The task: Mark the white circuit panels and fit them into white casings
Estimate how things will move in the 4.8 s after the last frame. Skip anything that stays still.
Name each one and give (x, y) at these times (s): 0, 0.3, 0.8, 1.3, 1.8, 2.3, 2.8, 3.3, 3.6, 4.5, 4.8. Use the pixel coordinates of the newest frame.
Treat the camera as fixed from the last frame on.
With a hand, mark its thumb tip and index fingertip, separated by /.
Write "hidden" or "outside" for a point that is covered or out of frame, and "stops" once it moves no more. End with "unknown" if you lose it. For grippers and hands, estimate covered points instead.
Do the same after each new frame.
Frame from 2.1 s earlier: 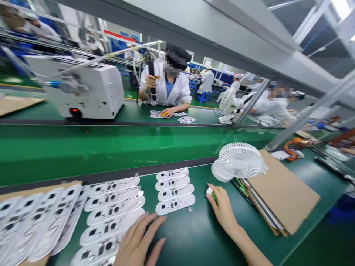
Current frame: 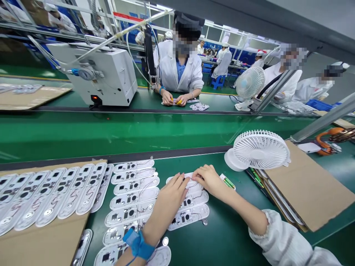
left hand: (186, 187)/(189, 179) (186, 188)/(189, 180) (184, 188)/(190, 180) (193, 175)/(193, 173) (193, 173)/(192, 176) (192, 173)/(192, 176) (191, 177)/(193, 175) (185, 183)/(188, 175) (186, 193)/(189, 187) (174, 194)/(189, 191) (170, 196)/(189, 191)
right hand: (192, 177)/(193, 180) (192, 177)/(193, 180) (189, 175)/(192, 177) (196, 173)/(195, 171) (196, 172)/(195, 174) (195, 174)/(196, 173) (192, 174)/(195, 176) (194, 177)/(193, 177) (192, 188)/(191, 184) (195, 188)/(196, 192) (196, 188)/(196, 190)

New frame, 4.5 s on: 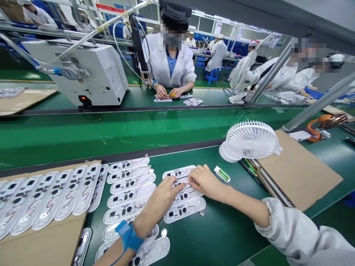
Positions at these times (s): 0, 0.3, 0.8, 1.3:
left hand: (171, 189)/(185, 185) (166, 191)/(185, 185) (190, 181)/(190, 181) (187, 179)/(189, 182)
right hand: (191, 181)/(192, 185) (191, 181)/(191, 184) (191, 175)/(190, 178) (191, 178)/(191, 178)

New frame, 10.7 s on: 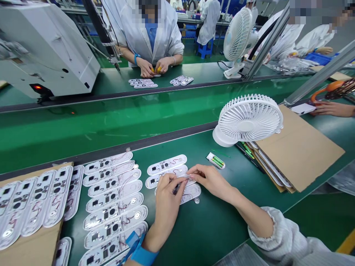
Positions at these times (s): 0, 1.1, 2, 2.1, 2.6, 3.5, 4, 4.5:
right hand: (191, 176)/(188, 176) (191, 172)/(195, 172) (192, 175)/(193, 175) (191, 175)/(193, 176) (192, 175)/(193, 175) (191, 177)/(193, 176) (192, 177)/(195, 177) (192, 179)/(193, 181)

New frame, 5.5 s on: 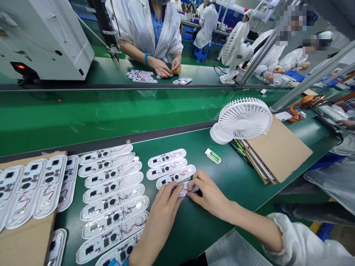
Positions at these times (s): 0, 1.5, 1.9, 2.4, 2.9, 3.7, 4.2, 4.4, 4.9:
left hand: (182, 197)/(184, 186) (175, 205)/(187, 191) (172, 204)/(186, 191) (189, 186)/(188, 180) (190, 184)/(190, 184) (187, 182)/(188, 186) (188, 182)/(188, 183) (188, 183)/(189, 182) (179, 195)/(188, 184)
right hand: (191, 192)/(190, 192) (193, 187)/(192, 190) (192, 187)/(189, 190) (194, 182)/(191, 186) (197, 181)/(195, 182) (197, 180)/(196, 178) (195, 182)/(197, 183) (194, 182)/(196, 182) (192, 184)/(194, 183)

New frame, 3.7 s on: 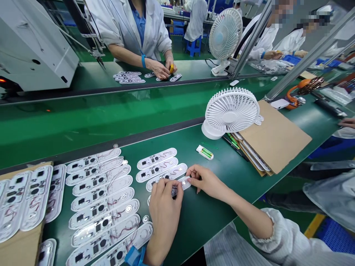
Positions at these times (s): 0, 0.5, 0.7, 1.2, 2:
left hand: (177, 183)/(178, 186) (177, 183)/(179, 184) (178, 183)/(179, 182) (170, 196)/(179, 184) (158, 205)/(153, 199)
right hand: (187, 180)/(186, 178) (186, 182)/(187, 182) (185, 182)/(186, 182) (183, 184)/(185, 183) (202, 162)/(202, 153)

